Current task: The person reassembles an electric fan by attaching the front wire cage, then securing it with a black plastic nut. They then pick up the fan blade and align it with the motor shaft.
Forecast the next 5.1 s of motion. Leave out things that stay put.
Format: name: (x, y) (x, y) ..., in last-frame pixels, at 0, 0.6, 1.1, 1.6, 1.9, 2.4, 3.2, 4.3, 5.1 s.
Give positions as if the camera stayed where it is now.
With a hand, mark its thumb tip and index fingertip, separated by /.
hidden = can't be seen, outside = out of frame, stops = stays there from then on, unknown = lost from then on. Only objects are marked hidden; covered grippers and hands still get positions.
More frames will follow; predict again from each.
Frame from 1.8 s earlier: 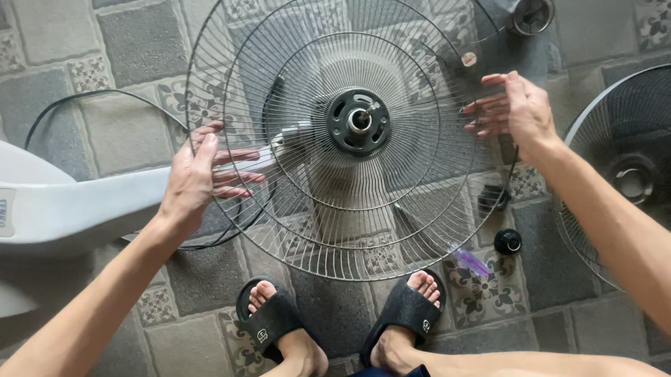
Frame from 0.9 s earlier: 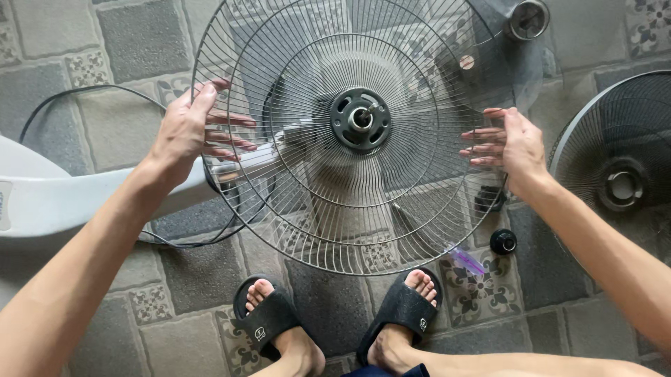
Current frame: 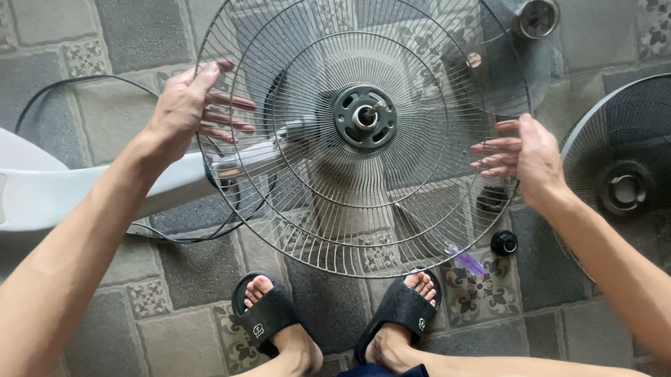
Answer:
wire fan cage with slotted black hub: (365, 117) (364, 117) (365, 120) (364, 120) (379, 126) (362, 128) (368, 123) (383, 114) (383, 114)
black plastic ring nut: (492, 199) (492, 199) (492, 199) (492, 199) (492, 199) (492, 199) (662, 66) (416, 119) (457, 233)
left hand: (212, 60)/(235, 60) (211, 74)/(229, 68) (213, 72)/(231, 72) (215, 79)/(228, 77) (284, 114)/(261, 52) (369, 140)/(367, 107) (359, 147)/(364, 107) (380, 132)/(388, 101) (426, 228)/(411, 210)
right hand: (525, 118)/(498, 128) (515, 115)/(498, 123) (504, 118)/(490, 128) (504, 111)/(493, 119) (561, 79)/(570, 65) (500, 198)/(515, 171) outside/(636, 71) (443, 151)/(438, 78) (497, 210)/(477, 177)

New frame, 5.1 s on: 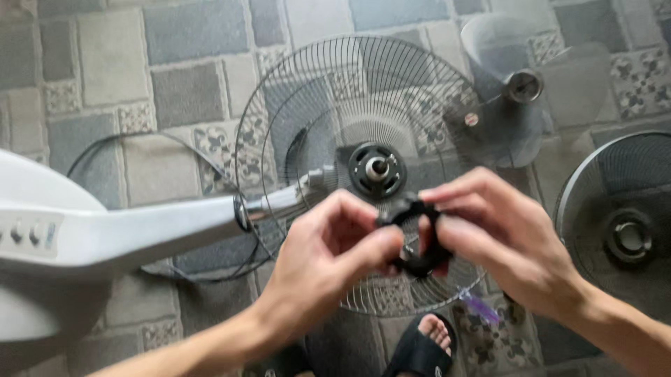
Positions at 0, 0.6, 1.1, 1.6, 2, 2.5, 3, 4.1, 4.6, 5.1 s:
wire fan cage with slotted black hub: (376, 171) (376, 171) (376, 171) (376, 171) (376, 171) (376, 171) (376, 171) (358, 183) (359, 183) (364, 180)
black plastic ring nut: (415, 238) (388, 195) (387, 193) (360, 225) (430, 113) (465, 99) (504, 83) (353, 175) (362, 174) (374, 173)
left hand: (393, 240)/(383, 230) (365, 184)/(370, 189) (372, 208)/(370, 190) (362, 234)/(358, 215) (365, 239)/(363, 206) (364, 221)/(361, 190) (345, 217)/(342, 183) (331, 216)/(338, 190) (334, 218)/(341, 190) (342, 225)/(346, 187)
right hand: (452, 228)/(435, 205) (403, 165)/(407, 168) (398, 163)/(394, 172) (385, 256)/(361, 199) (436, 147)/(435, 93) unknown

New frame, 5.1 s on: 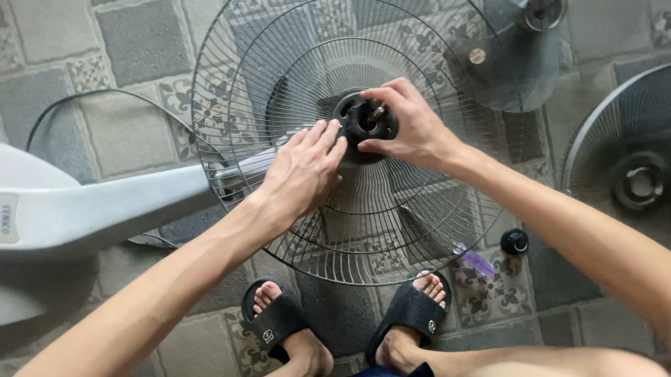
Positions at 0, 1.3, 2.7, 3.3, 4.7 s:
right hand: (364, 149)/(360, 94) (370, 147)/(374, 99) (389, 147)/(391, 120) (390, 150)/(390, 128) (390, 153)/(387, 132)

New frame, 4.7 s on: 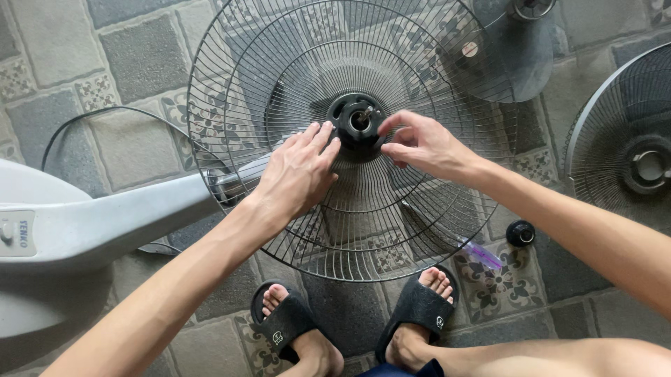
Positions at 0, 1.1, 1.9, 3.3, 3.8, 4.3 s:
right hand: (385, 148)/(381, 127) (384, 141)/(385, 121) (384, 145)/(390, 137) (378, 141)/(343, 79) (363, 151)/(361, 60) (347, 148)/(363, 100)

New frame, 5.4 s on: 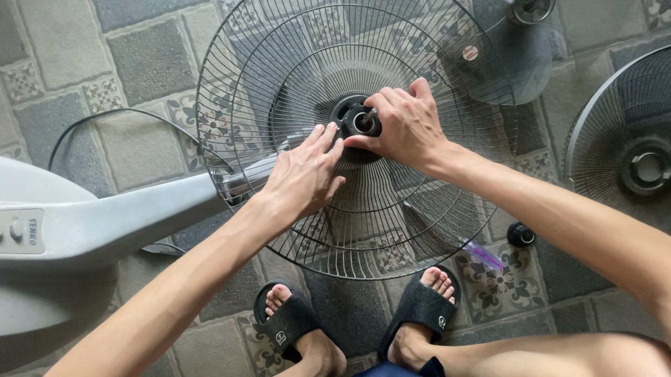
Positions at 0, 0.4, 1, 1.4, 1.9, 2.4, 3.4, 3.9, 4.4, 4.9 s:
left hand: (339, 178)/(337, 135) (340, 179)/(337, 136) (343, 184)/(339, 141) (342, 183)/(339, 140) (356, 149)/(340, 120) (353, 142)/(338, 120) (206, 126)/(211, 119) (195, 129)/(208, 123) (246, 200)/(249, 165) (255, 201)/(255, 169)
right hand: (346, 147)/(372, 104) (355, 150)/(370, 101) (357, 149)/(376, 107) (359, 150)/(374, 104) (397, 143)/(393, 104) (432, 124)/(435, 103) (495, 90)/(495, 91) (442, 105)/(448, 72) (378, 152)/(363, 106) (377, 157)/(351, 112)

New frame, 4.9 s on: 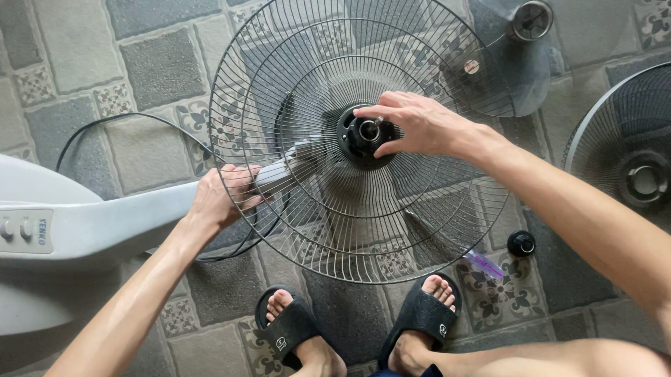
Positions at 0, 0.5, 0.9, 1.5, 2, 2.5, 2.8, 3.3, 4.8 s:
wire fan cage with slotted black hub: (366, 135) (366, 135) (366, 135) (366, 135) (366, 135) (361, 136) (366, 137) (368, 139) (425, 139)
black plastic ring nut: (369, 132) (370, 132) (368, 131) (369, 127) (374, 130) (372, 129) (379, 131) (377, 132) (432, 136)
left hand: (258, 198)/(258, 167) (255, 197)/(255, 170) (268, 198)/(260, 161) (324, 175)/(302, 117) (253, 128)/(238, 90) (355, 152)/(337, 127) (353, 155)/(342, 121) (349, 156)/(341, 127) (349, 200)/(342, 168)
right hand: (380, 156)/(356, 111) (380, 155)/(358, 109) (374, 157)/(356, 105) (366, 155)/(359, 101) (377, 161)/(352, 105) (380, 156)/(364, 104) (382, 157)/(351, 110) (381, 158)/(352, 114) (545, 129)/(537, 127)

